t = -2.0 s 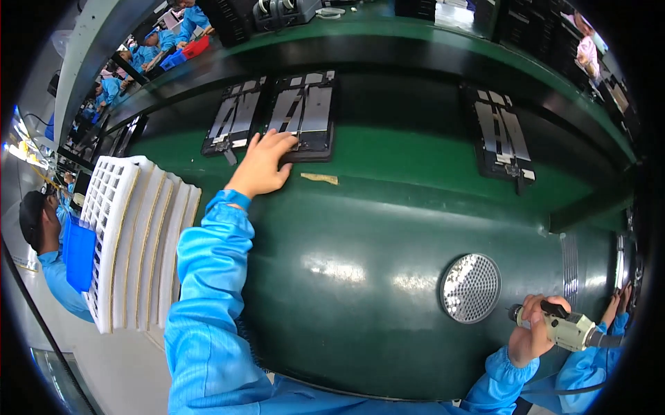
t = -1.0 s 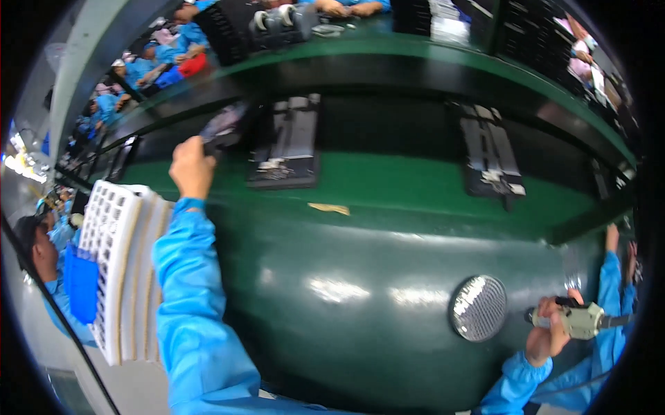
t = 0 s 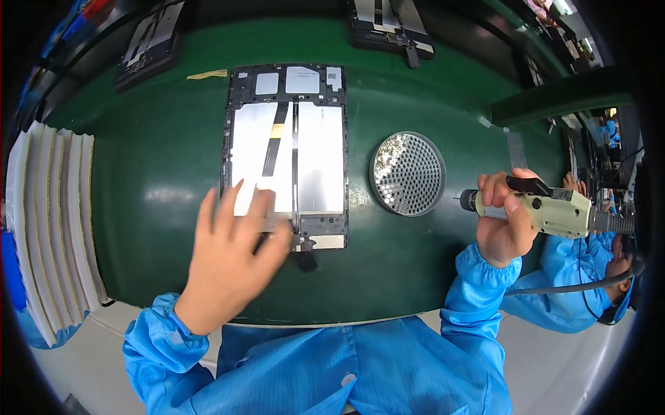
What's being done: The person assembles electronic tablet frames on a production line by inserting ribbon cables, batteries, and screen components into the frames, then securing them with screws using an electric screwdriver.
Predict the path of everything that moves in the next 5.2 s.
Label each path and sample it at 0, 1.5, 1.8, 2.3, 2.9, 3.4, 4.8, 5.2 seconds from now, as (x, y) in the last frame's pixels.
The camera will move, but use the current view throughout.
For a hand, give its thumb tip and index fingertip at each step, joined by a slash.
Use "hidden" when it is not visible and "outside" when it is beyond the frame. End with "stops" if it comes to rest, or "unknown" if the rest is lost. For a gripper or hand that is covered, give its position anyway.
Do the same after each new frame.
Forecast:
electric screwdriver: (549, 211) (488, 174) (498, 178) (519, 195) (489, 240) (432, 234) (493, 176) (483, 174)
black tablet frame with silver panel: (287, 156) (285, 143) (284, 141) (271, 144) (273, 146) (269, 143) (276, 151) (275, 149)
left hand: (266, 253)/(276, 230) (334, 261)/(324, 251) (327, 262)/(329, 251) (331, 254)/(333, 235) (330, 253)/(325, 236) (324, 250)/(329, 233) (290, 281)/(288, 214) (298, 284)/(300, 212)
right hand: (510, 204)/(519, 167) (444, 183)/(458, 142) (448, 185)/(463, 142) (493, 200)/(511, 142) (438, 259)/(475, 200) (379, 257)/(398, 210) (447, 196)/(453, 139) (444, 191)/(449, 138)

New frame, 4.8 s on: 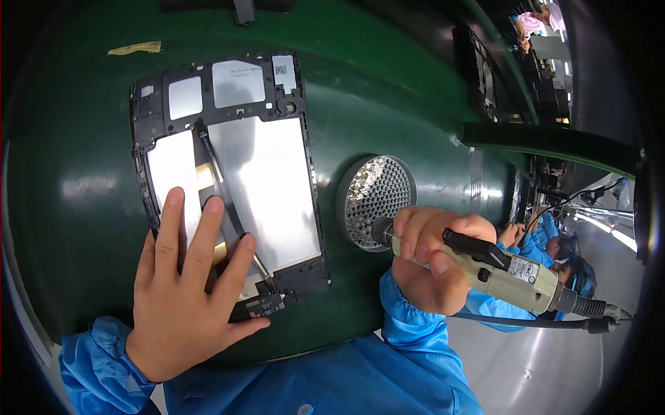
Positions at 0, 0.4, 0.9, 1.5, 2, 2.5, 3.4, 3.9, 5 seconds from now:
electric screwdriver: (494, 270) (484, 262) (494, 316) (419, 371) (409, 386) (498, 291) (507, 255) (505, 224) (498, 271)
black tablet frame with silver panel: (229, 182) (228, 179) (239, 178) (243, 174) (238, 179) (234, 186) outside stops
black tablet frame with silver panel: (231, 3) (231, 3) (231, 3) (231, 3) (231, 3) (231, 3) outside outside (299, 190)
left hand: (250, 321)/(242, 254) (258, 323)/(260, 258) (287, 306)/(295, 298) (283, 304)/(292, 291) (282, 311)/(286, 301) (250, 312)/(255, 288) (116, 36)/outside (54, 116)/(59, 56) (305, 301)/(311, 289)
right hand: (439, 268)/(466, 220) (436, 261)/(458, 211) (474, 315)/(512, 274) (359, 366)/(396, 343) (338, 365)/(367, 349) (471, 286)/(494, 252) (491, 250)/(507, 205) (481, 221)/(491, 186) (453, 261)/(478, 218)

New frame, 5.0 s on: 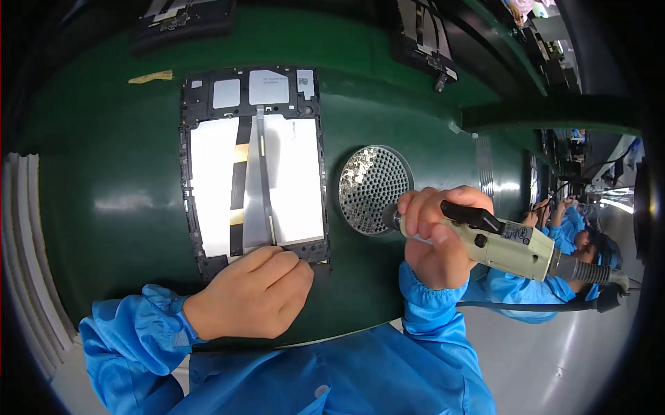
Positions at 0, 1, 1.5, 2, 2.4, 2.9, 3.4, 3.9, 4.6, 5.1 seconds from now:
electric screwdriver: (494, 242) (477, 231) (489, 300) (462, 291) (451, 323) (464, 301) (472, 226) (472, 225) (406, 344) (394, 351)
black tablet frame with silver panel: (255, 171) (257, 172) (265, 170) (284, 163) (265, 174) (264, 167) (260, 167) (264, 167) (257, 172) (257, 173)
left hand: (293, 292)/(298, 279) (311, 287)/(312, 277) (309, 277)/(321, 266) (330, 268)/(339, 254) (319, 282)/(325, 269) (318, 278)/(326, 265) (314, 278)/(324, 267) (316, 278)/(328, 266) (292, 292)/(296, 282) (295, 291)/(297, 285)
right hand: (437, 235)/(458, 183) (422, 220)/(445, 184) (458, 303)/(495, 261) (404, 297)/(430, 266) (386, 322)/(414, 290) (405, 311)/(434, 271) (418, 222)/(445, 176) (418, 220)/(445, 178) (351, 345)/(381, 313) (336, 344)/(359, 319)

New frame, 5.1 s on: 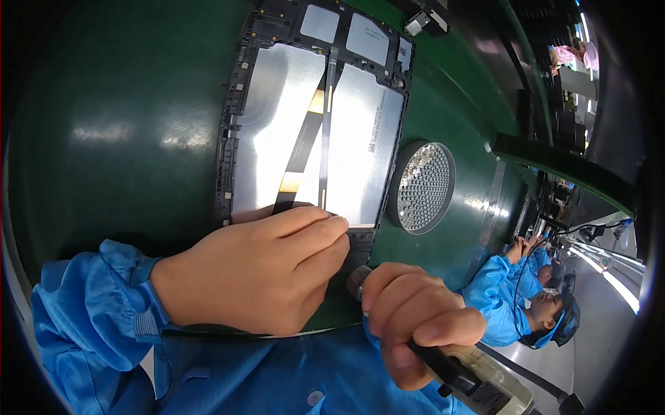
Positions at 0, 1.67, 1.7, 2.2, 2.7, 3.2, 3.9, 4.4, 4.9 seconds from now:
electric screwdriver: (457, 365) (514, 315) (514, 315) (517, 294) (513, 288) (508, 270) (525, 229) (526, 229) (529, 241)
black tablet frame with silver panel: (314, 127) (347, 138) (347, 138) (318, 151) (424, 99) outside outside stops
black tablet frame with silver panel: (421, 8) (421, 8) (421, 8) (421, 8) (421, 8) (421, 8) outside (332, 163) (341, 136)
left hand: (313, 273)/(317, 266) (292, 276)/(311, 265) (293, 276)/(313, 264) (208, 273)/(246, 259) (219, 124)/(269, 111) (389, 16)/(411, 7) outside (215, 258)/(242, 231) (289, 283)/(310, 275)
right hand: (384, 351)/(431, 334) (479, 311)/(508, 282) (479, 308)/(509, 280) (490, 276)/(514, 259) (483, 270)/(509, 253) (480, 252)/(503, 237) (506, 208)/(520, 196) (510, 221)/(517, 190) (513, 233)/(521, 196)

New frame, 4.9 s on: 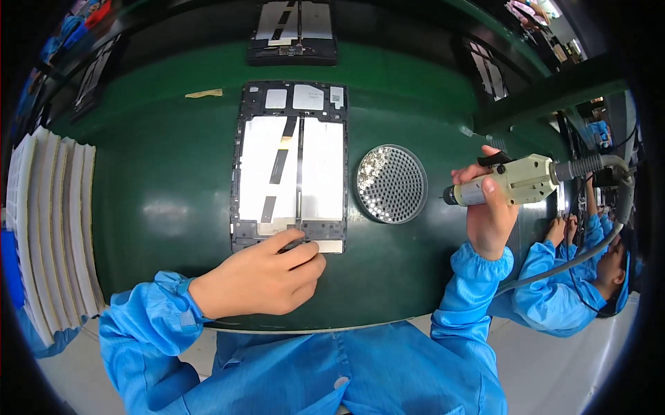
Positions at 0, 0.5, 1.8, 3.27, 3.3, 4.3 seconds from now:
electric screwdriver: (514, 182) (511, 187) (455, 181) (414, 233) stops
black tablet frame with silver panel: (291, 166) (292, 161) (292, 156) (282, 151) stops
left hand: (294, 283)/(308, 274) (293, 278)/(307, 267) (314, 266)/(321, 263) (326, 244)/(330, 232) stops
right hand: (486, 181)/(485, 146) (484, 186)/(479, 148) (422, 200)/(429, 146) (372, 254)/(395, 215) (371, 253)/(394, 215) (363, 257)/(382, 208)

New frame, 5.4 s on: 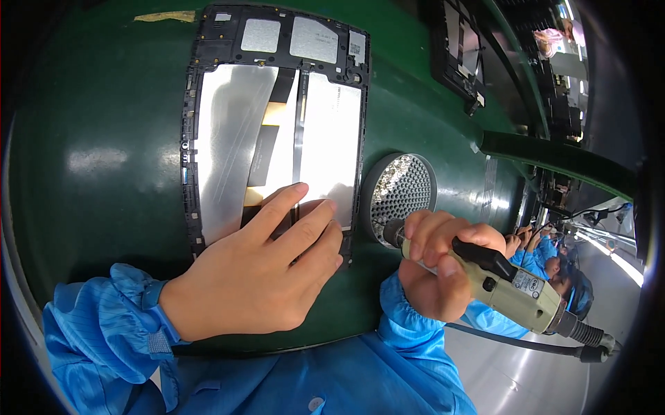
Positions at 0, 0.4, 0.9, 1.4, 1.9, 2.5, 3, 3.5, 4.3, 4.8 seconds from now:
electric screwdriver: (497, 282) (497, 340) (447, 386) (427, 387) (487, 348) (475, 348) (472, 343) (486, 320) (488, 304) (489, 305)
left hand: (316, 271)/(327, 258) (294, 281)/(302, 273) (289, 286)/(297, 273) (296, 284)/(302, 267) (296, 279)/(298, 272) (291, 280)/(299, 275) (285, 290)/(294, 282) (294, 297)/(303, 276) (297, 292)/(301, 272) (292, 284)/(299, 266)
right hand: (449, 265)/(482, 227) (468, 340)/(514, 301) (379, 373)/(432, 346) (358, 362)/(397, 338) (443, 349)/(480, 314) (424, 343)/(459, 309) (405, 330)/(452, 303) (459, 323)/(498, 288) (467, 310)/(496, 274) (464, 308)/(496, 274)

